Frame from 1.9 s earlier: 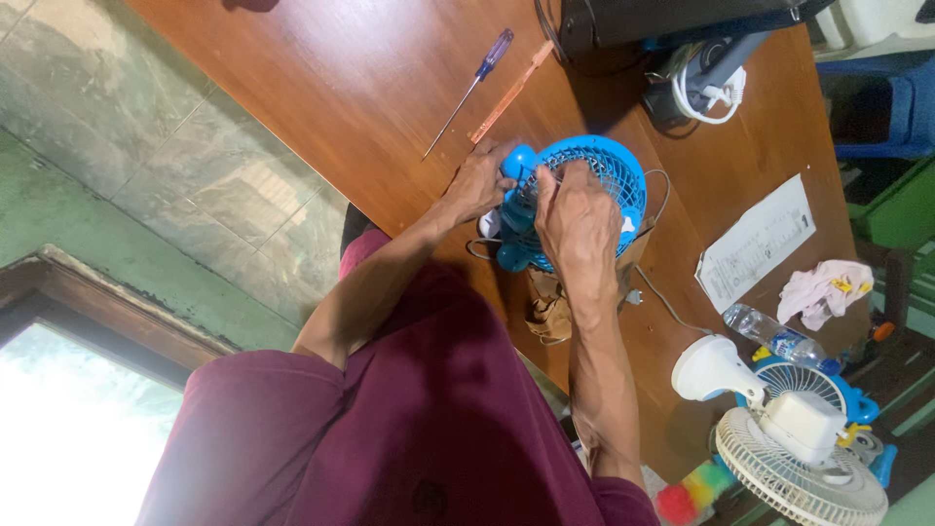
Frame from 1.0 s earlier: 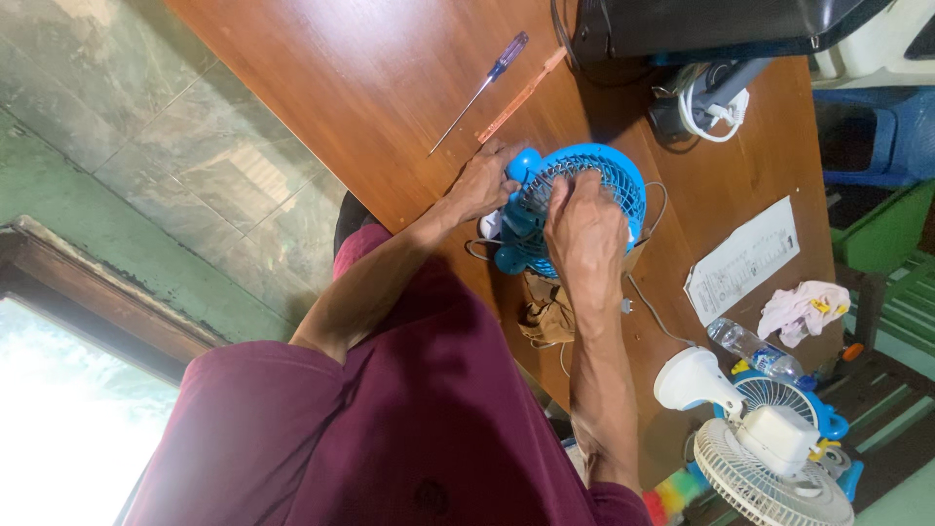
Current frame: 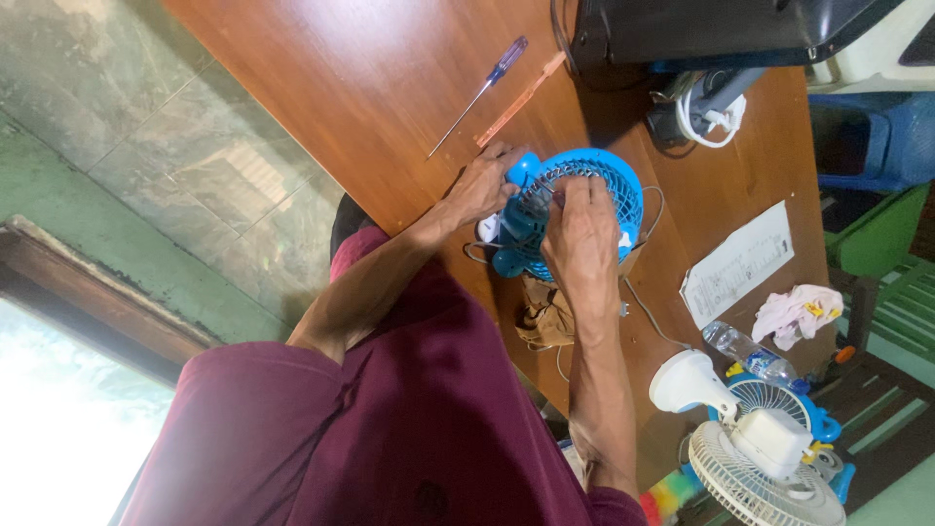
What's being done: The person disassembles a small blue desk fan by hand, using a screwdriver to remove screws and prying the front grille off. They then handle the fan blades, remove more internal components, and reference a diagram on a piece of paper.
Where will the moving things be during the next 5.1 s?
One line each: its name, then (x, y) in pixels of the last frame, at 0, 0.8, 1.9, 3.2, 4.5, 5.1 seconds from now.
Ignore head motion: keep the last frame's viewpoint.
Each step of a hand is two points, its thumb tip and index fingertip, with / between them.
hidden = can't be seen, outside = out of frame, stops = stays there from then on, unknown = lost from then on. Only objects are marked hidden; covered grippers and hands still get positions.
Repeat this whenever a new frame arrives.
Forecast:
right hand: (557, 199)/(562, 181) (555, 189)/(569, 159) (554, 192)/(564, 172) (556, 194)/(563, 166) (545, 189)/(570, 191) (538, 199)/(561, 181)

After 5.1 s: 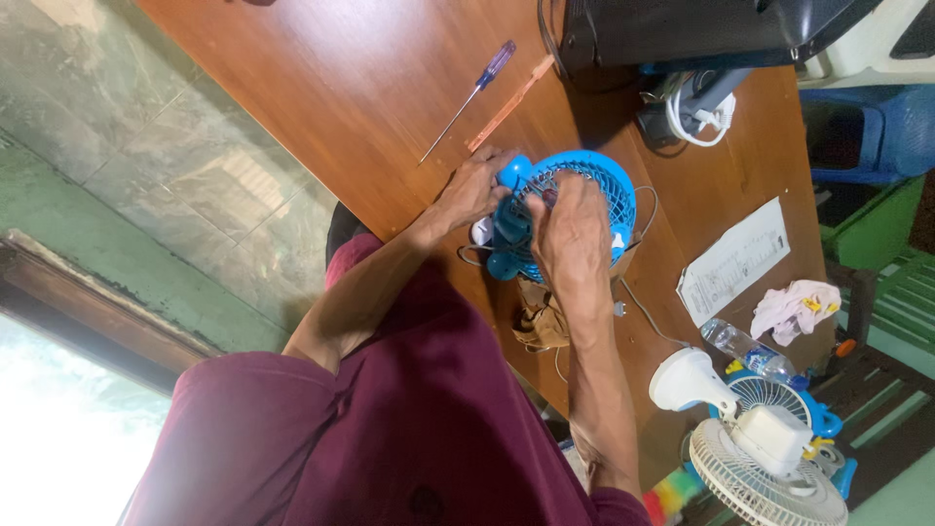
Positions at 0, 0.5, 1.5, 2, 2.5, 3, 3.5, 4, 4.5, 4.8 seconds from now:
small blue desk fan: (565, 215) (564, 212) (564, 213) (562, 216) (558, 218) (554, 230) (575, 228) (575, 225) (567, 227) (552, 231)
large screwdriver with dark purple handle: (549, 197) (548, 195) (546, 192) (547, 199) (625, 217) (625, 231) (541, 218) (541, 218) (523, 235) (576, 225)
left hand: (507, 190)/(520, 148) (508, 189)/(517, 148) (508, 191)/(516, 148) (505, 190)/(517, 148) (507, 192)/(516, 154) (517, 173)/(515, 178) (510, 168)/(511, 186) (512, 171)/(514, 188) (533, 174)/(539, 186) (529, 179)/(532, 189)
right hand: (535, 201)/(557, 182) (544, 194)/(564, 187) (544, 199)/(550, 179) (533, 201)/(562, 175) (615, 222)/(643, 201) (639, 196)/(636, 193) (499, 205)/(534, 181) (505, 208)/(532, 177) (491, 217)/(515, 184) (550, 213)/(557, 202)

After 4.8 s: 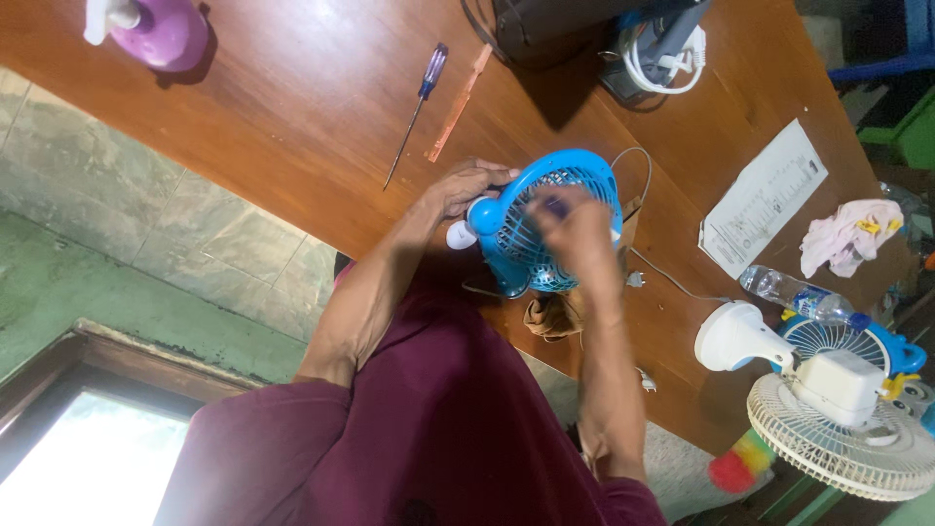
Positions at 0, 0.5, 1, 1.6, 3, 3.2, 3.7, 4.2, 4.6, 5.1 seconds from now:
small blue desk fan: (546, 222) (549, 233) (552, 244) (548, 242) (537, 237) (547, 229) (547, 223) (548, 227) (548, 223) (546, 218)
large screwdriver with dark purple handle: (562, 213) (600, 205) (603, 209) (603, 211) (583, 204) (660, 231) (576, 301) (566, 302) (535, 300) (528, 299)
left hand: (515, 174)/(523, 182) (518, 189)/(533, 188) (533, 197)/(537, 207) (541, 188)/(533, 207) (513, 186)/(513, 178) (509, 179)/(508, 183) (500, 175)/(499, 182) stops
right hand: (532, 208)/(540, 194) (563, 202)/(575, 186) (564, 211)/(582, 192) (563, 214)/(580, 189) (545, 199)/(568, 172) (615, 223)/(622, 201) (569, 291)/(566, 283) (553, 288)/(553, 285) (524, 294)/(543, 285) (507, 289)/(524, 288)

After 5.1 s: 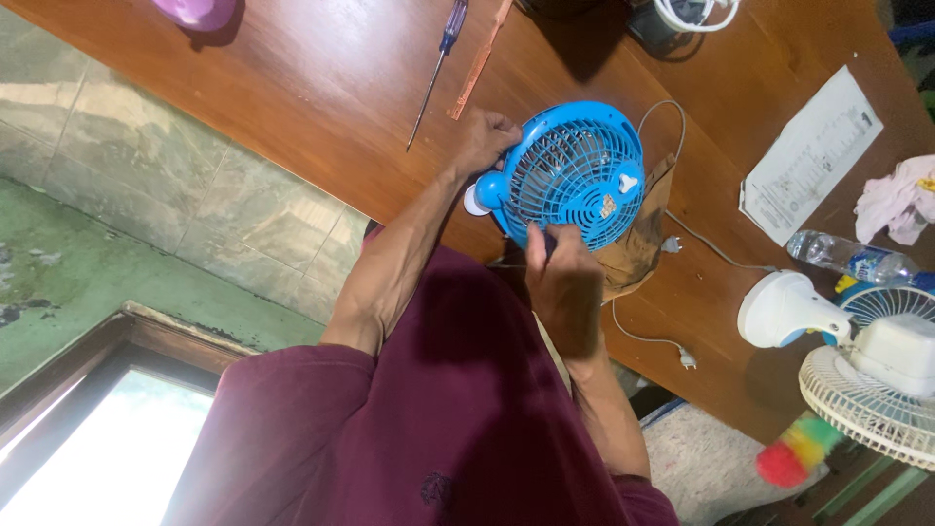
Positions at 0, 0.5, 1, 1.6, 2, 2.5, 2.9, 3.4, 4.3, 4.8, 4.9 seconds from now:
large screwdriver with dark purple handle: (548, 240) (536, 245) (538, 229) (531, 235) (529, 227) (534, 228) (543, 227) (526, 229) (541, 228) (528, 238) (525, 230)
right hand: (526, 230)/(543, 229) (523, 233)/(532, 225) (521, 218)/(542, 225) (522, 222)/(534, 225) (520, 229)/(528, 218) (513, 232)/(539, 192) (522, 225)/(552, 189) (527, 238)/(519, 202) (529, 227)/(547, 193) (522, 241)/(511, 216) (507, 240)/(517, 205)

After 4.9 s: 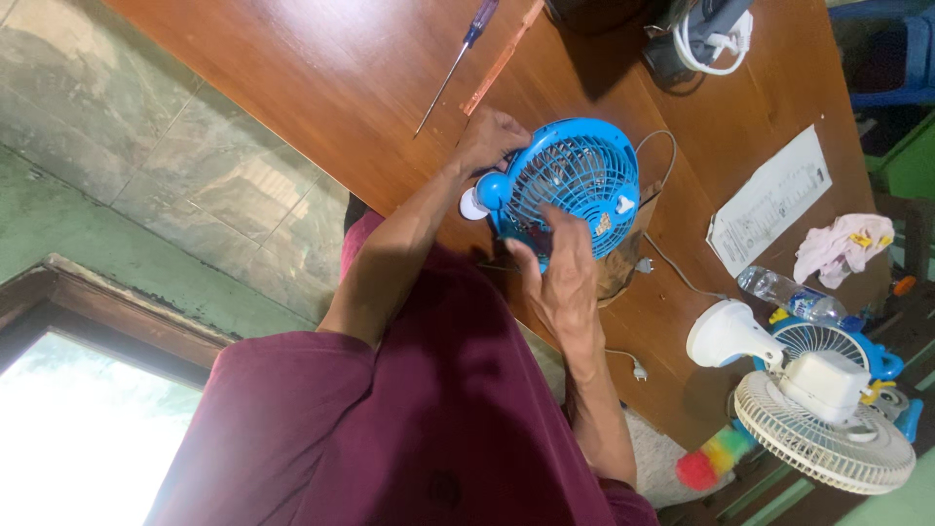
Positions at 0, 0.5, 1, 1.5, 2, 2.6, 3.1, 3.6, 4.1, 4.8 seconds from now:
small blue desk fan: (564, 190) (563, 190) (563, 192) (568, 191) (570, 190) (588, 189) (595, 203) stops
large screwdriver with dark purple handle: (538, 240) (543, 245) (556, 258) (549, 218) (557, 225) (596, 215) (609, 212) (593, 210) stops
left hand: (530, 139)/(525, 140) (528, 138)/(525, 139) (531, 138)/(526, 141) (533, 136)/(527, 137) (534, 141)/(523, 153) (524, 189)/(550, 139) (541, 213)/(578, 166) (535, 213)/(571, 171) (531, 215)/(567, 176) (541, 215)/(571, 176)
right hand: (516, 246)/(536, 214) (523, 236)/(546, 220) (538, 256)/(554, 236) (532, 202)/(532, 196) (525, 199)/(528, 203) (566, 199)/(577, 184) (577, 206)/(596, 174) (545, 211)/(578, 172) stops

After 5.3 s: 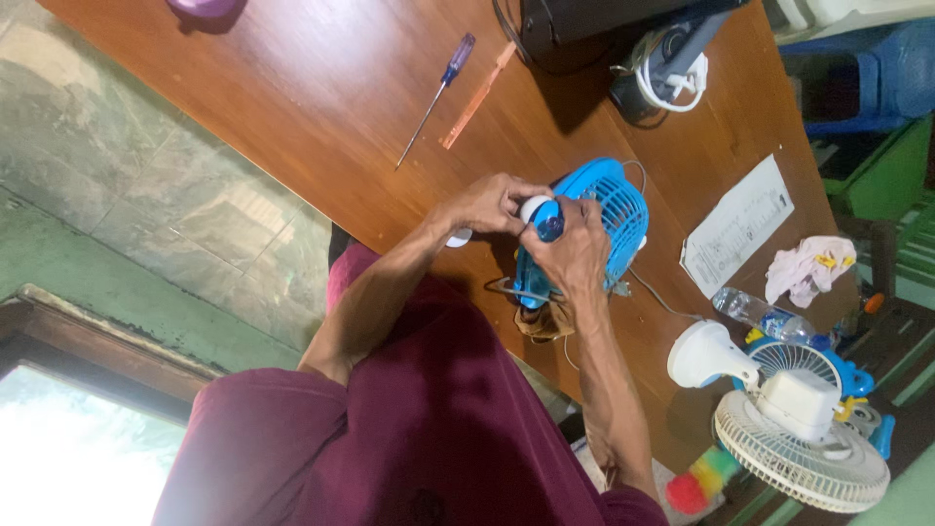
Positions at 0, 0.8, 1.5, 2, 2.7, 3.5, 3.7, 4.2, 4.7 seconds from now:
small blue desk fan: (584, 229) (569, 222) (589, 230) (583, 230) (581, 225) (598, 237) (597, 232) (561, 206) (549, 183)
large screwdriver with dark purple handle: (562, 238) (518, 245) (644, 298) (608, 293) (601, 283) (635, 305) (643, 304) (620, 278) (603, 265)
left hand: (519, 231)/(550, 199) (501, 197)/(515, 181) (532, 186)/(533, 173) (608, 235)/(580, 200) (603, 238)/(553, 185) (587, 250)/(545, 174) (576, 231)/(545, 163) (545, 205)/(493, 135) (527, 188)/(490, 113)
right hand: (531, 227)/(561, 197) (483, 223)/(517, 201) (631, 265)/(627, 260) (607, 268)/(599, 269) (605, 256)/(588, 267) (633, 277)/(626, 278) (641, 273)/(628, 274) (610, 251)/(597, 254) (591, 237)/(585, 239)

